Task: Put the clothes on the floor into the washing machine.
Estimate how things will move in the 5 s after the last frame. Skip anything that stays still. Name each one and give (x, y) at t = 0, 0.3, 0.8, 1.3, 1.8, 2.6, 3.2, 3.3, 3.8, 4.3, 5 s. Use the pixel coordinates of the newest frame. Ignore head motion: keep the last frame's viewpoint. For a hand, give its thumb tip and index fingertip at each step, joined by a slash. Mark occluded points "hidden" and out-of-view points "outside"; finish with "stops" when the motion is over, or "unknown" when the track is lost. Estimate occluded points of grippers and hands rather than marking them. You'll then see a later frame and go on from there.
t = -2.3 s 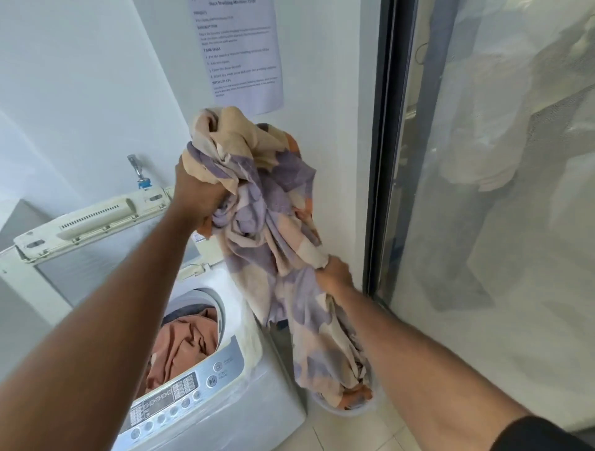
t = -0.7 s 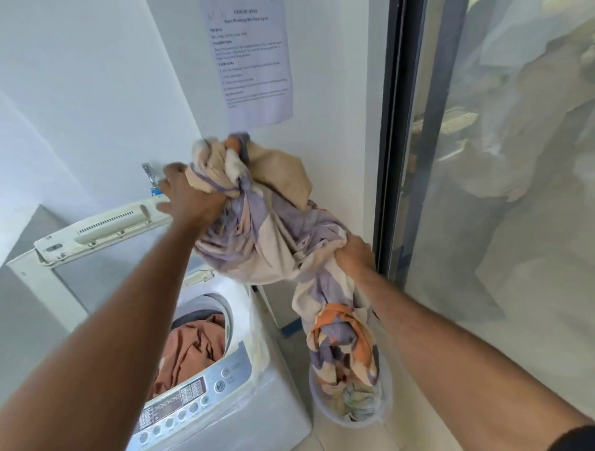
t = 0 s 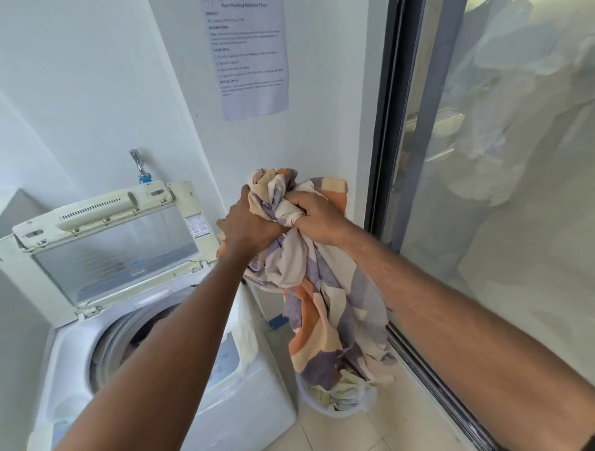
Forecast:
purple, beige and orange patterned sheet: (311, 270) (290, 248) (251, 226) (189, 197) (18, 267) (124, 359) (65, 320) (59, 326) (114, 357) (76, 375) (74, 384)
left hand: (292, 216)/(261, 193) (269, 187)/(238, 175) (191, 169)/(146, 162) (107, 142)/(65, 143) outside (26, 349)/outside (9, 347)/outside (9, 354)/outside (37, 370)/outside (38, 370)/outside (41, 405)/(8, 417)
right hand: (289, 221)/(282, 215) (313, 254)/(327, 253) (367, 282)/(368, 281) (268, 251)/(265, 248) (88, 216)/(87, 236) (206, 357)/(208, 344) (99, 268)/(96, 282) (86, 259)/(91, 279) (219, 304)/(220, 304) (119, 372)/(111, 356) (114, 388)/(82, 359)

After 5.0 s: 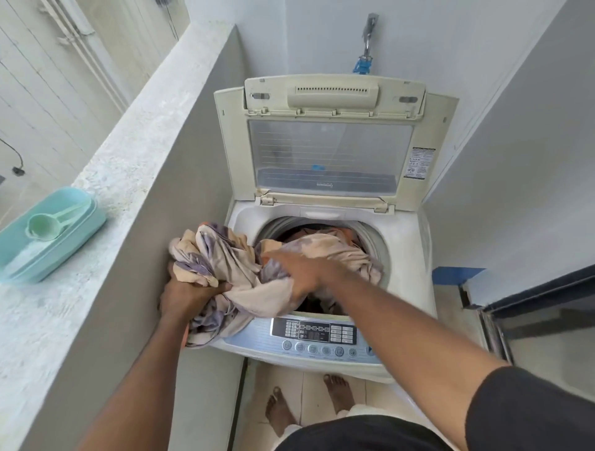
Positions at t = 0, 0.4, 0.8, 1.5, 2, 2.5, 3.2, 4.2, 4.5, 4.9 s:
purple, beige and orange patterned sheet: (256, 279) (283, 267) (296, 255) (278, 260) (271, 264) (270, 270) (286, 266) (299, 238) (304, 254) (310, 251)
left hand: (230, 285)/(200, 273) (224, 297)/(203, 280) (225, 295)/(214, 276) (216, 266)/(212, 260) (218, 268)/(209, 261) (216, 254)/(208, 253) (227, 259)/(221, 251) (261, 239)/(239, 233) (287, 280)/(277, 250) (316, 293)/(297, 254)
right hand: (291, 309)/(266, 258) (384, 253)/(381, 243) (265, 292)/(249, 264) (355, 249)/(353, 235) (310, 266)/(299, 247) (264, 268)/(264, 222) (352, 284)/(332, 268) (334, 210)/(323, 188) (333, 273)/(319, 241) (337, 285)/(323, 237)

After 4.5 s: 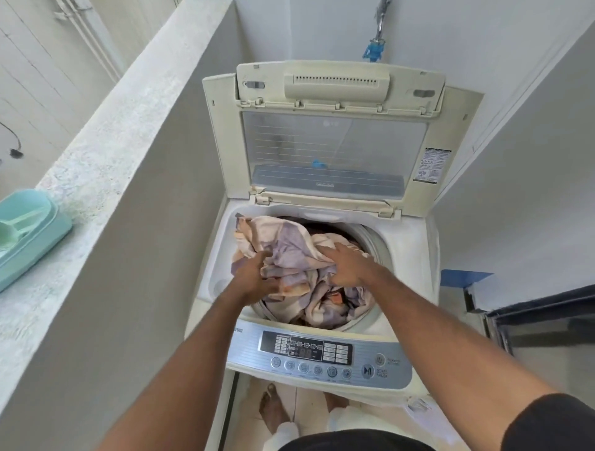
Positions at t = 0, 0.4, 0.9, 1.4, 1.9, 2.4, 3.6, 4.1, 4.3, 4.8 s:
purple, beige and orange patterned sheet: (297, 265) (305, 266) (311, 270) (311, 276) (316, 268) stops
pale yellow cloth: hidden hidden hidden hidden hidden (419, 367) (419, 367) (421, 362) (422, 363) (431, 369)
left hand: (279, 290)/(271, 256) (311, 305)/(293, 259) (314, 282)/(294, 246) (306, 294)/(303, 267) (309, 274)/(306, 261) (462, 332)/(457, 336) (432, 379)/(429, 381) (412, 376)/(413, 371) (412, 378)/(413, 370) (427, 370)/(422, 367)
right hand: (330, 283)/(317, 247) (334, 296)/(321, 244) (349, 276)/(322, 241) (339, 271)/(314, 250) (340, 270)/(330, 244) (491, 356)/(486, 352) (455, 398)/(453, 398) (412, 370)/(415, 374) (413, 367)/(415, 370) (450, 387)/(448, 389)

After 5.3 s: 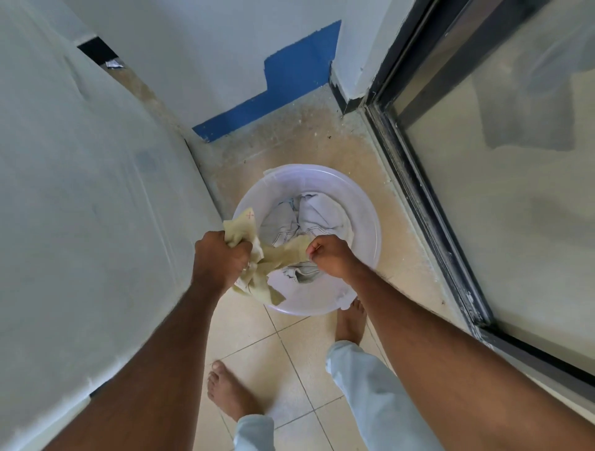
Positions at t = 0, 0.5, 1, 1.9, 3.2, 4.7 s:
pale yellow cloth: (260, 259) (192, 264) hidden hidden outside outside
left hand: (247, 245)/(241, 254) (150, 233)/(155, 246) unknown
right hand: (317, 256)/(307, 258) (307, 243)/(294, 246) unknown

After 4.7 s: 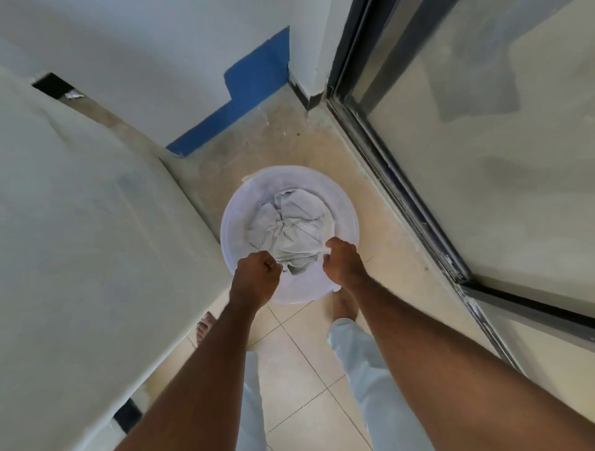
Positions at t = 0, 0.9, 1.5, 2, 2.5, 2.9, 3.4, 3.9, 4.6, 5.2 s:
light grey trousers: (293, 228) (289, 229) (295, 249) (362, 274) hidden hidden hidden hidden hidden hidden
left hand: (278, 266)/(274, 274) (267, 243)/(264, 247) (240, 243)/(245, 245) unknown
right hand: (327, 255)/(327, 245) (320, 223)/(319, 230) (299, 182)/(297, 184) unknown

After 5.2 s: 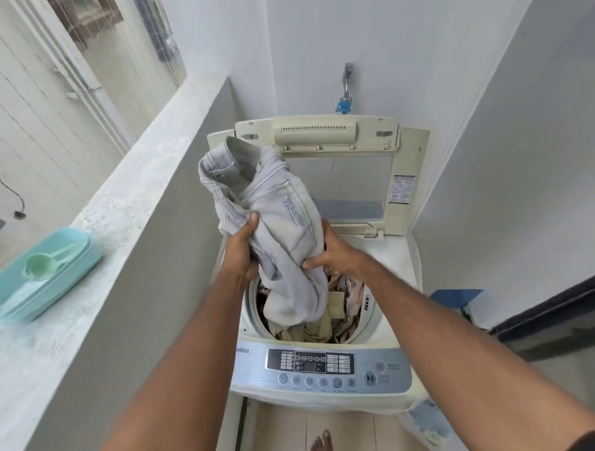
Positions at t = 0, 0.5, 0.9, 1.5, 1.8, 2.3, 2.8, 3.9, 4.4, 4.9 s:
light grey trousers: (277, 232) (299, 273) (296, 287) (297, 297) (296, 319) (290, 326) (311, 320) (311, 320) hidden hidden
light blue printed garment: (432, 420) (432, 420) (432, 420) (432, 420) (432, 420) (432, 420) (432, 420) (432, 420) (432, 420) (434, 402)
left hand: (259, 215)/(267, 219) (275, 277)/(271, 267) (274, 299)/(266, 264) (271, 303)/(293, 272) (274, 325)/(291, 298) (267, 326)/(285, 303) (321, 285)/(314, 284) (474, 401)/(471, 400) (446, 404)/(441, 402) (426, 380)/(424, 384)
right hand: (303, 271)/(309, 229) (342, 267)/(348, 242) (306, 301)/(308, 252) (309, 315)/(306, 279) (304, 336)/(301, 306) (300, 345)/(295, 311) (339, 291)/(336, 285) (523, 430)/(517, 425) (474, 418)/(471, 418) (429, 395)/(420, 382)

